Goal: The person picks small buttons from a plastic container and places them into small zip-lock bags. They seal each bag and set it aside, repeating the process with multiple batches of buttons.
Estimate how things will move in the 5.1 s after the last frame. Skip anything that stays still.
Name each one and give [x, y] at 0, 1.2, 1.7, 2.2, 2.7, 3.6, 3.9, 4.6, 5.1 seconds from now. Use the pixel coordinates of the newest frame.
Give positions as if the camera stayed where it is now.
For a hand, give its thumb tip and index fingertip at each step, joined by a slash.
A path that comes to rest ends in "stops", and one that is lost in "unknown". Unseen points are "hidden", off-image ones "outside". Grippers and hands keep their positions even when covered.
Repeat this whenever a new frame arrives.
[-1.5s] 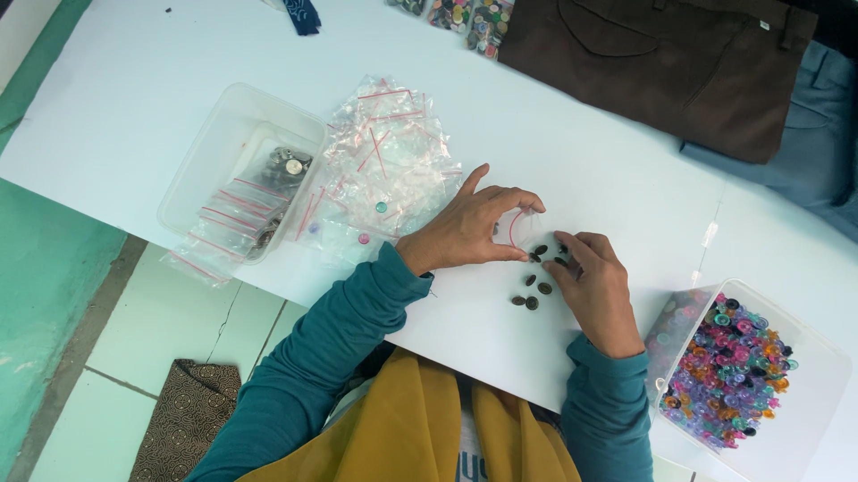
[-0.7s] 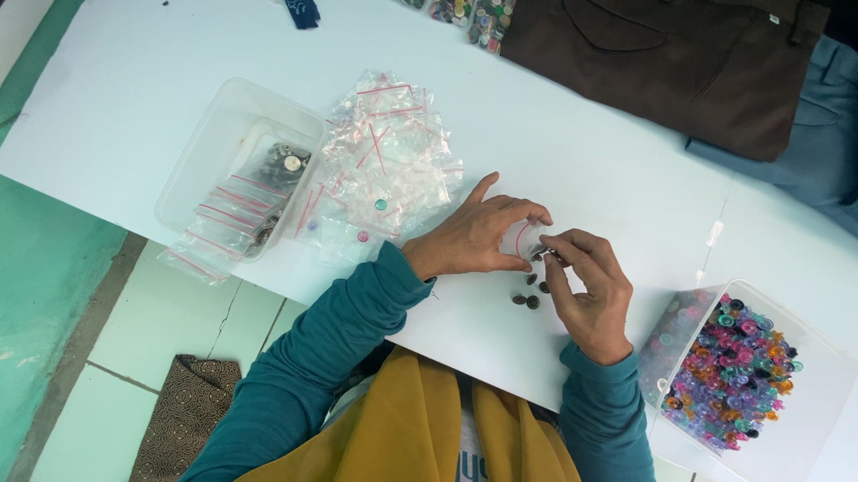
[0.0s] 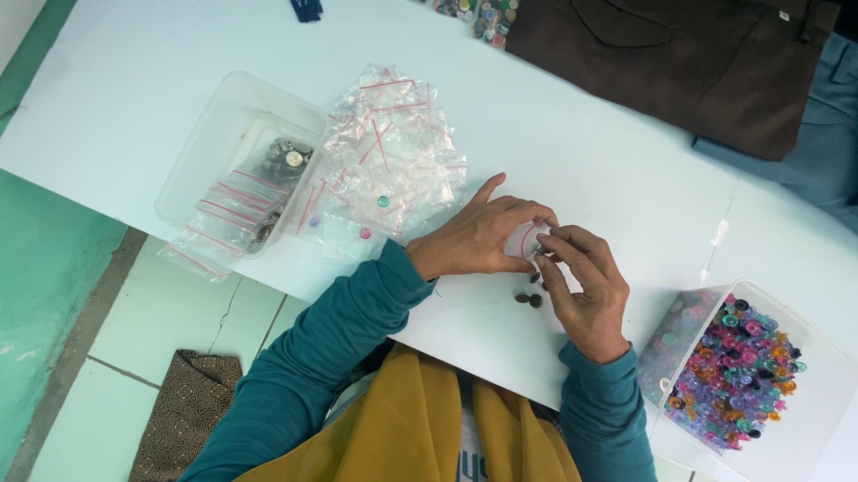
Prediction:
dark metal button: [549, 286] [549, 286] [549, 286] [549, 286] [549, 286] [553, 291] [558, 268] [559, 270] hidden
dark metal button: [536, 300] [536, 300] [536, 300] [536, 300] [536, 300] [559, 294] [564, 272] hidden hidden
left hand: [536, 276]/[554, 222] [531, 267]/[546, 211] [533, 270]/[548, 214] [532, 271]/[549, 216] [530, 273]/[548, 217] [534, 281]/[552, 224] [542, 292]/[559, 233] stops
right hand: [543, 257]/[543, 237] [564, 245]/[563, 229] [551, 251]/[551, 232] [549, 251]/[551, 232] [568, 260]/[580, 239] [553, 291]/[556, 281] [562, 269]/[564, 258] [559, 268]/[563, 255] [576, 260]/[575, 250]

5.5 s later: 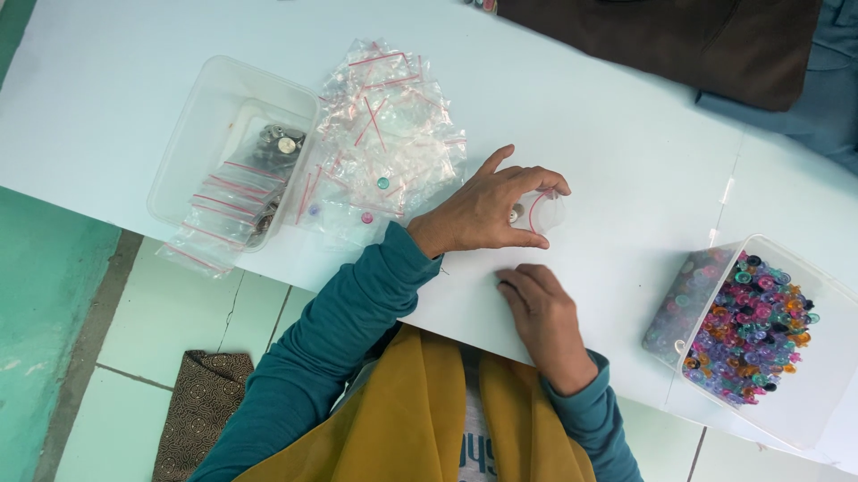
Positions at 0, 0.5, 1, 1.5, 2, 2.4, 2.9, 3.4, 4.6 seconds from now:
small clear zip-lock bag with red strip: [536, 213] [541, 220] [540, 221] [540, 223] [541, 217] [546, 208] [549, 200] [568, 187] [555, 199]
dark metal button: [545, 264] [567, 254] hidden hidden hidden hidden hidden hidden hidden
left hand: [548, 254]/[561, 190] [555, 262]/[569, 198] [553, 267]/[569, 202] [553, 265]/[569, 203] [557, 265]/[569, 193] [544, 238]/[560, 150] [537, 223]/[560, 180] [545, 226]/[559, 169] [543, 206]/[554, 177]
right hand: [502, 283]/[501, 271] [570, 255]/[572, 244] [567, 237]/[567, 227] [567, 239]/[568, 227] [566, 222]/[571, 216] [575, 215]/[576, 206] [572, 204]/[599, 166] [571, 189]/[576, 182] [548, 207]/[560, 199]

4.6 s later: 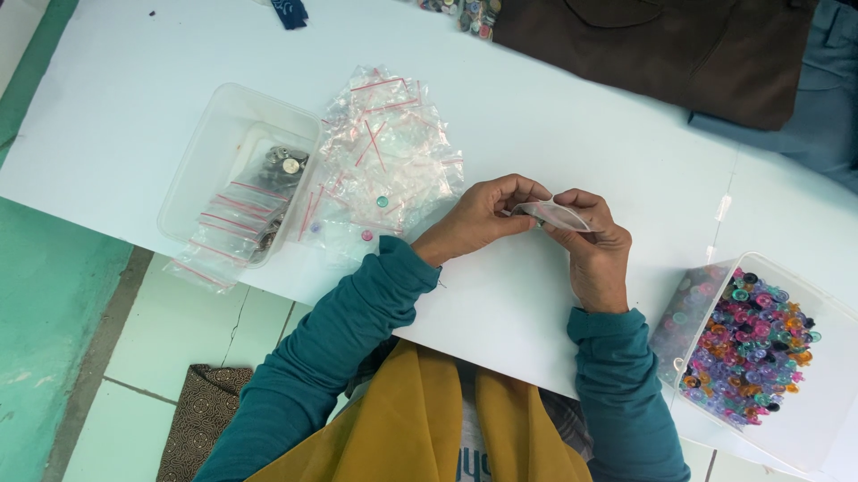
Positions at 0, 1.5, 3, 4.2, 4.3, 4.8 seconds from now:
left hand: [536, 223]/[547, 195] [543, 215]/[542, 204] [544, 215]/[545, 193] [544, 223]/[541, 219] [543, 219]/[541, 217] [550, 230]/[544, 226]
right hand: [541, 223]/[553, 216] [544, 220]/[550, 217] [538, 223]/[540, 218] [555, 214]/[550, 217] [560, 213]/[557, 213] [551, 217]/[557, 212]

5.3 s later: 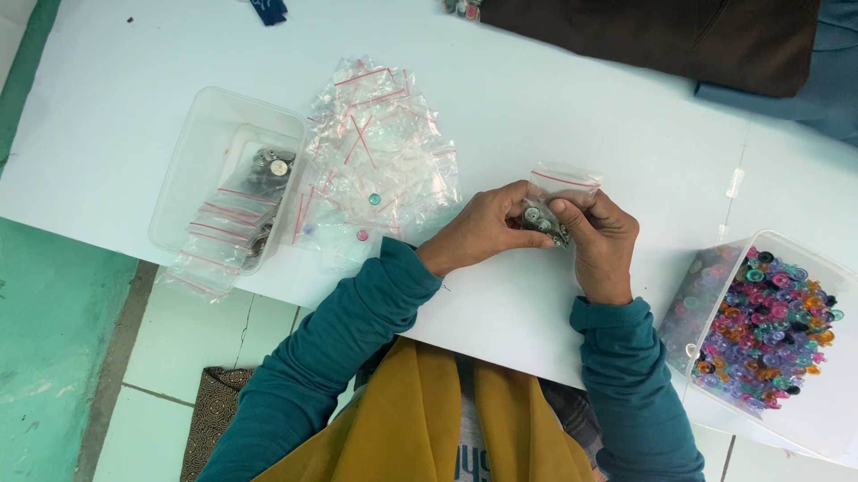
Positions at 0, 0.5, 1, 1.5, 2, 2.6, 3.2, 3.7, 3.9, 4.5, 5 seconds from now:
small clear zip-lock bag with red strip: [558, 202] [553, 172] [542, 174] [552, 191] [554, 193] [553, 192] [559, 201] [563, 210] [565, 212] [556, 206] [549, 202]
left hand: [554, 243]/[551, 212] [541, 199]/[542, 190] [531, 185]/[531, 189] [539, 204]/[540, 168] [541, 208]/[545, 166] [544, 221]/[544, 213] [550, 229]/[542, 226] [547, 232]/[534, 239] [550, 235]/[533, 242] [550, 220]/[538, 228] [541, 203]/[537, 201]
right hand: [546, 199]/[550, 201] [564, 194]/[558, 199] [561, 198]/[563, 197] [558, 195]/[554, 189] [552, 204]/[558, 197] [540, 202]/[545, 199] [546, 206]/[551, 200] [541, 213]/[546, 214] [547, 210]/[551, 212] [554, 206]/[560, 199] [538, 209]/[551, 202]

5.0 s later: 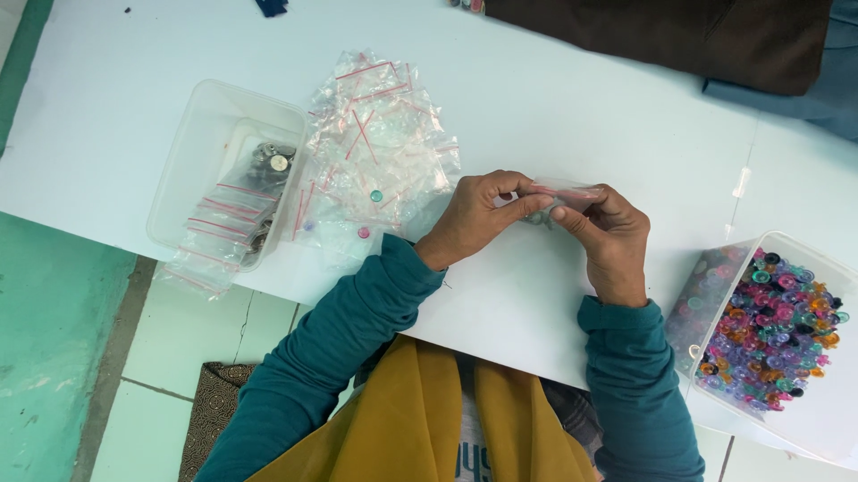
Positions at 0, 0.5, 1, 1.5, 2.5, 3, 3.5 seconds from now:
left hand: [547, 202]/[543, 200] [554, 211]/[553, 206] [547, 202]/[548, 192] [547, 198]/[548, 190] [542, 194]/[542, 190] [547, 196]/[547, 194] [539, 188]/[543, 181]
right hand: [544, 208]/[557, 200] [576, 199]/[582, 193] [580, 202]/[581, 198] [533, 218]/[542, 210] [553, 208]/[561, 203] [581, 197]/[583, 197] [587, 200]/[589, 194]

